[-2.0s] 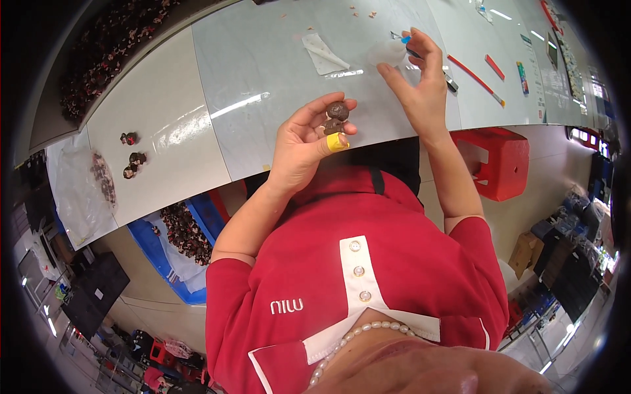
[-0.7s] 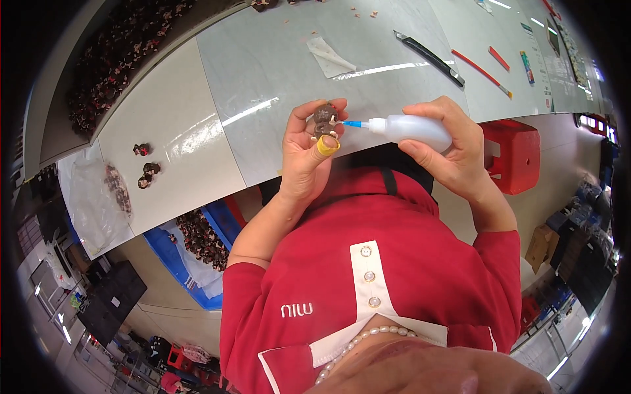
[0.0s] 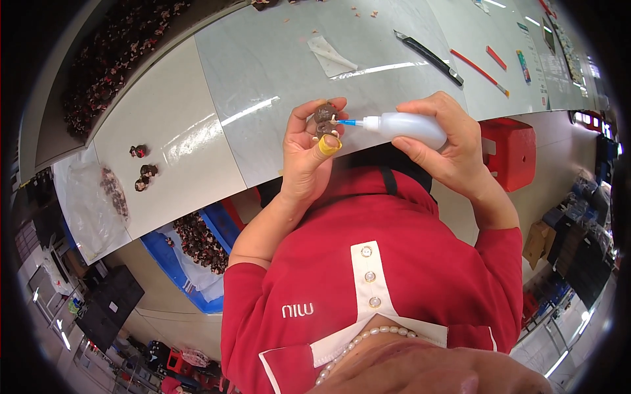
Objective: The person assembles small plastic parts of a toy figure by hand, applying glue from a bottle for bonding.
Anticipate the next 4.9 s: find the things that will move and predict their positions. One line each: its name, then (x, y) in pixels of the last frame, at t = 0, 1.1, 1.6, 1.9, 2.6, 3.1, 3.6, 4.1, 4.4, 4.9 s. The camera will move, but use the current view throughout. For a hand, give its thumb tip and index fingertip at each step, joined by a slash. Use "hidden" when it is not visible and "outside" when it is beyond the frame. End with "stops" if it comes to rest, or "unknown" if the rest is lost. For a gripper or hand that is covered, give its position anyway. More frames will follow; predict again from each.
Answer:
small brown-haired doll figure: (325, 118) (317, 119) (353, 123) (356, 130) (363, 158) (368, 172) (371, 167) (371, 162) stops
white glue bottle with blue nozzle: (407, 129) (392, 103) (388, 23) stops
left hand: (334, 140)/(320, 99) (306, 137)/(318, 98) (317, 120)/(368, 122) (330, 121)/(375, 132) (336, 154)/(376, 147) (346, 163)/(386, 158) (353, 159)/(387, 158) (352, 153)/(384, 154) (354, 150)/(383, 152) (358, 155)/(388, 157)
right hand: (401, 140)/(408, 112) (401, 119)/(394, 84) (383, 29)/(391, 14) (395, 25)/(409, 7) (374, 169)/(380, 155) (386, 172)/(387, 176) (387, 169)/(388, 172) (385, 162)/(386, 164) (386, 156)/(385, 158) (391, 162)/(389, 162)

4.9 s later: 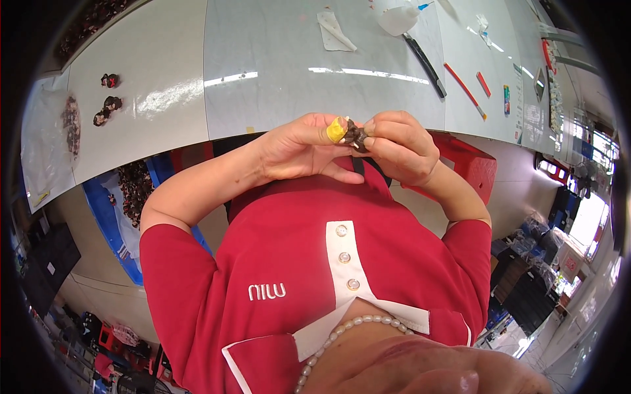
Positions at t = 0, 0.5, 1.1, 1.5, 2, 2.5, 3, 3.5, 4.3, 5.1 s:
left hand: (343, 122)/(368, 135) (341, 136)/(370, 140) unknown
right hand: (368, 141)/(370, 138) (364, 150)/(371, 155) stops

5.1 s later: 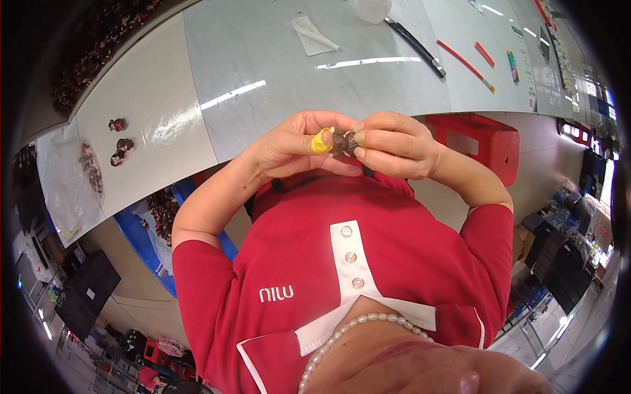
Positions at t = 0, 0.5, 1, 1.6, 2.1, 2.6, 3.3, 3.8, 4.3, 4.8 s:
small brown-haired doll figure: (343, 143) (341, 130) (345, 123) (341, 111) (333, 112) (332, 118) (334, 119) (340, 115) stops
left hand: (328, 132)/(359, 129) (334, 146)/(350, 111) (347, 148)/(343, 95) (336, 121)/(341, 91) (321, 114)/(337, 97) (320, 119)/(335, 98) (316, 114)/(343, 102) (318, 117)/(339, 98) (329, 129)/(338, 104) (332, 130)/(336, 100)
right hand: (359, 144)/(364, 150) (350, 127)/(367, 121) (353, 118)/(367, 107) (349, 118)/(348, 99) (345, 122)/(336, 98) (344, 126)/(347, 110) (343, 127)/(347, 111) (353, 120)/(350, 101) (357, 116)/(346, 102) (356, 114)/(348, 103)

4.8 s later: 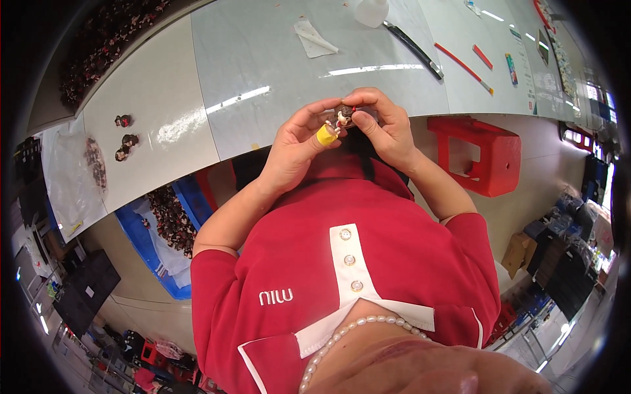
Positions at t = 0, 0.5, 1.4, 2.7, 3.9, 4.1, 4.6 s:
small brown-haired doll figure: (342, 118) (339, 113) (336, 119) (338, 109) (331, 108) stops
left hand: (332, 128)/(336, 100) (332, 123)/(337, 96) (343, 133)/(335, 104) (336, 124)/(335, 95) (328, 115)/(333, 96) stops

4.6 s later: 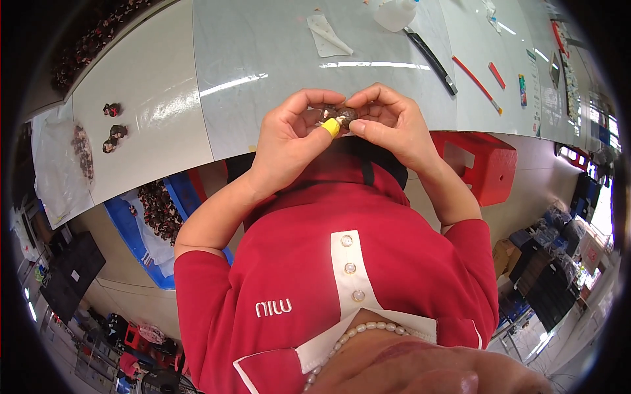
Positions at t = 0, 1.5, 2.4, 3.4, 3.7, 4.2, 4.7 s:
small brown-haired doll figure: (339, 117) (326, 100) (333, 102) (337, 105) stops
white glue bottle with blue nozzle: (395, 13) (400, 20) (404, 123) (416, 127) stops
left hand: (332, 127)/(340, 99) (312, 97)/(329, 78) (318, 104)/(340, 79) (338, 118)/(340, 79) (340, 121)/(339, 84) stops
right hand: (356, 125)/(350, 107) (385, 28)/(394, 13) (393, 138)/(399, 112) (405, 138)/(413, 111) (404, 138)/(412, 109) (404, 137)/(411, 108) (409, 134)/(413, 105)

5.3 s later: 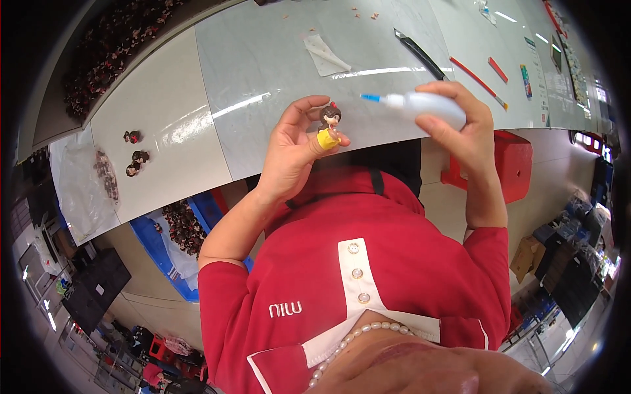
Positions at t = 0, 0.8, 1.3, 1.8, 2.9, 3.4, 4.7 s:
small brown-haired doll figure: (331, 120) (349, 130) (351, 135) (347, 133) (340, 130) (341, 126) (341, 123)
white glue bottle with blue nozzle: (430, 107) (385, 57) stops
left hand: (333, 133)/(329, 100) (340, 136)/(350, 115) (347, 140)/(350, 121) (349, 138)/(349, 121) (336, 139)/(338, 119) (336, 135)/(340, 115) (340, 134)/(334, 86)
right hand: (420, 120)/(422, 94) (376, 126)/(369, 107) (369, 136)/(363, 122) (364, 134)/(359, 123) (356, 133)/(353, 125) (356, 131)/(357, 121) (356, 128)/(356, 117)

